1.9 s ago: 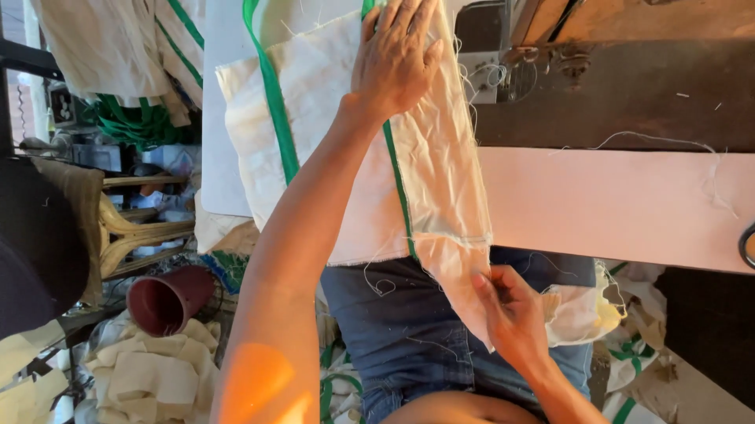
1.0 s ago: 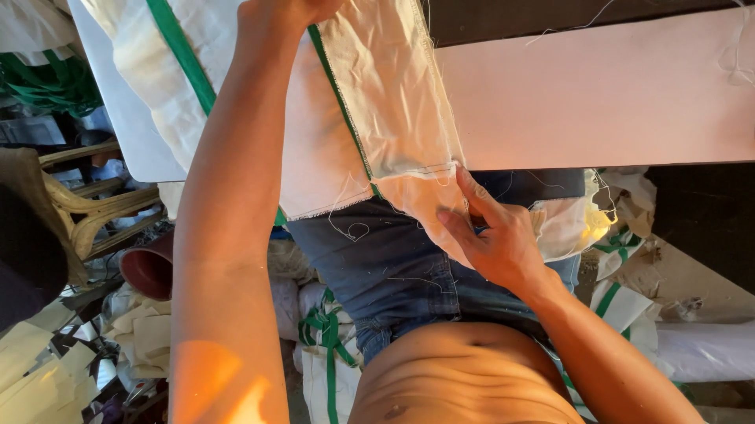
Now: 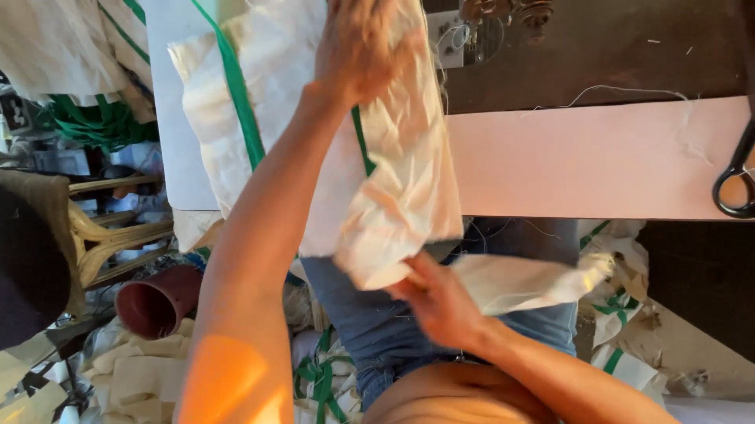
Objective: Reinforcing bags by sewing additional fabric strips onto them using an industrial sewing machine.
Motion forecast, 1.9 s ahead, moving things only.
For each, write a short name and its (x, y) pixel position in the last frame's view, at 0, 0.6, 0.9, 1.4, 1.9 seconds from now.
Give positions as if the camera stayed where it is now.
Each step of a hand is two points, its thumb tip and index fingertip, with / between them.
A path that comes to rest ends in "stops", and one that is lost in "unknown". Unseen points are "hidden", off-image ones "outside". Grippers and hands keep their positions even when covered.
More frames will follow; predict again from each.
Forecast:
cream fabric bag with green straps: (342, 135) (339, 181) (345, 176) (348, 167) (348, 149)
right hand: (396, 290)/(391, 274) (498, 108)/(511, 59) (511, 69)/(507, 50) (471, 104)/(471, 64) (473, 107)/(470, 48)

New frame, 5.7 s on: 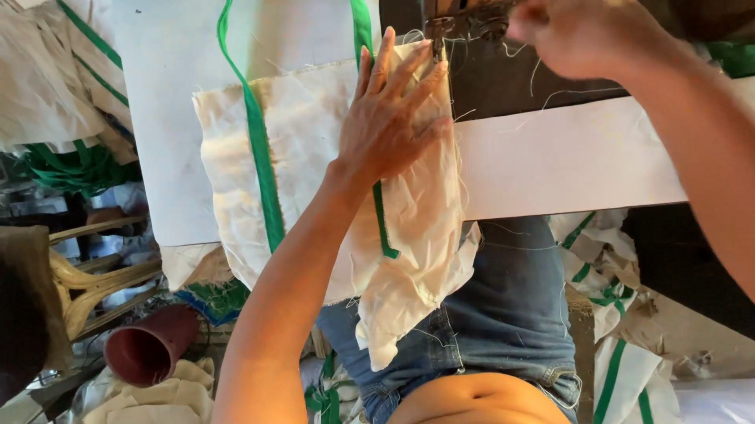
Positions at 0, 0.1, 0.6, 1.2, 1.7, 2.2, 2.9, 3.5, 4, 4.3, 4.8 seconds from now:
cream fabric bag with green straps: (330, 171) (330, 170) (329, 168) (331, 169) (333, 189) (356, 238) (361, 238) (362, 256) (363, 269) (352, 259) (336, 242)
left hand: (449, 119)/(442, 65) (449, 118)/(443, 64) (448, 118)/(442, 65) (450, 120)/(445, 67) (456, 186)/(443, 113) (459, 329)/(447, 291) (456, 320)/(449, 322) (447, 313)/(438, 312) (424, 324)/(414, 319) (428, 345)/(412, 335) (429, 343)/(426, 344)
right hand: (534, 22)/(519, 42) (498, 22)/(517, 44) (485, 45)/(518, 13) (512, 33)/(489, 34) (582, 306)/(583, 252) (455, 271)/(445, 245) (453, 290)/(453, 264) (478, 320)/(480, 292) (470, 289)/(482, 282) (458, 213)/(461, 202) (452, 171)/(454, 185)

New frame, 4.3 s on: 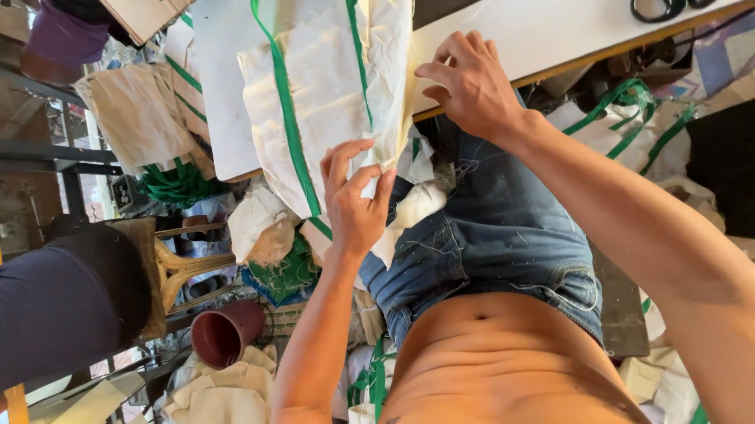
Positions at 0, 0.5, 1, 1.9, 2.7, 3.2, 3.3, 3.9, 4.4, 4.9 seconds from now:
cream fabric bag with green straps: (330, 112) (318, 102) (306, 91) (302, 98) (304, 92) (303, 90) (303, 88) (316, 88) (326, 78) (322, 56)
left hand: (391, 168)/(385, 176) (392, 168)/(394, 176) (387, 165)/(386, 170) (345, 156)/(348, 166) (376, 165)/(374, 168) (387, 164)/(384, 169) (388, 164)/(385, 169) (380, 67)/(388, 58) (401, 32)/(404, 9) (397, 6)/outside
right hand: (425, 88)/(421, 70) (407, 42)/(412, 56) (398, 38)/(394, 50) (391, 55)/(405, 51) (382, 32)/(388, 44) (386, 45)/(386, 51) (388, 45)/(388, 52) (415, 50)/(406, 62) (409, 32)/(408, 50) (410, 2)/(406, 24)

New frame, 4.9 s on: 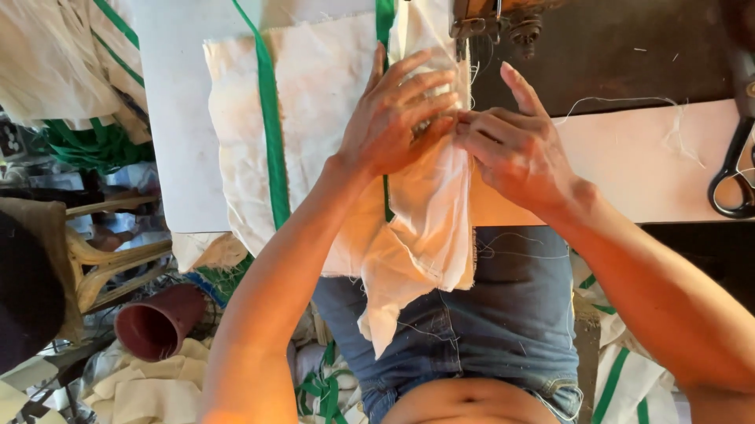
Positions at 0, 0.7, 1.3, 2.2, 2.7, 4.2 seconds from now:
cream fabric bag with green straps: (342, 147) (340, 147) (344, 139) (337, 112) (336, 110) (350, 118)
left hand: (453, 110)/(456, 97) (474, 210)/(441, 186) (440, 138)/(460, 89) (446, 135)/(448, 78) (439, 165)/(427, 155) (451, 221)/(436, 226)
right hand: (474, 116)/(461, 141) (487, 92)/(462, 108) (484, 85)/(468, 111) (488, 64)/(460, 83) (480, 65)/(458, 80) (478, 227)/(480, 216)

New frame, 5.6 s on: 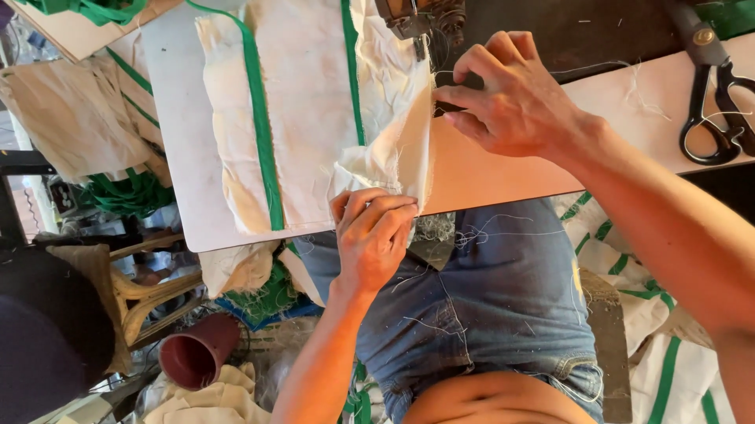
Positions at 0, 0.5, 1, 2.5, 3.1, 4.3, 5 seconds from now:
left hand: (407, 199)/(416, 210) (407, 199)/(414, 206) (419, 200)/(426, 210) (418, 203)/(422, 214) (401, 199)/(403, 213) (403, 200)/(408, 211) (396, 198)/(391, 202)
right hand: (446, 108)/(439, 96) (436, 117)/(435, 90) (435, 117)/(437, 84) (437, 127)/(441, 88) (441, 107)/(432, 85) (418, 80)/(428, 87) (442, 105)/(431, 86)

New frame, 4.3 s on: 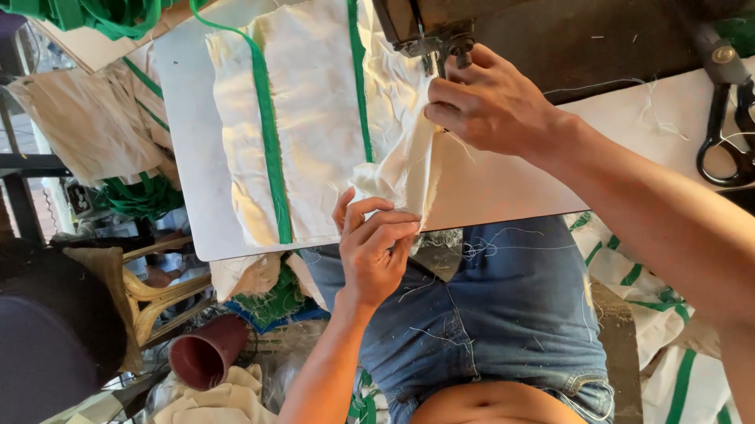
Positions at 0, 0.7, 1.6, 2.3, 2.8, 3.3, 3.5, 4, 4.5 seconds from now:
left hand: (412, 219)/(416, 231) (405, 218)/(399, 222) (429, 217)/(436, 227) (429, 216)/(434, 227) (426, 223)/(423, 204) (424, 224)/(418, 225) (431, 221)/(423, 220) (416, 128)/(426, 104) (414, 114)/(426, 88)
right hand: (428, 98)/(438, 105) (452, 123)/(441, 104) (455, 128)/(446, 106) (449, 144)/(441, 123) (445, 151)/(442, 126) (446, 151)/(449, 130) (446, 149)/(449, 130) (447, 148)/(446, 130) (449, 134)/(445, 116)

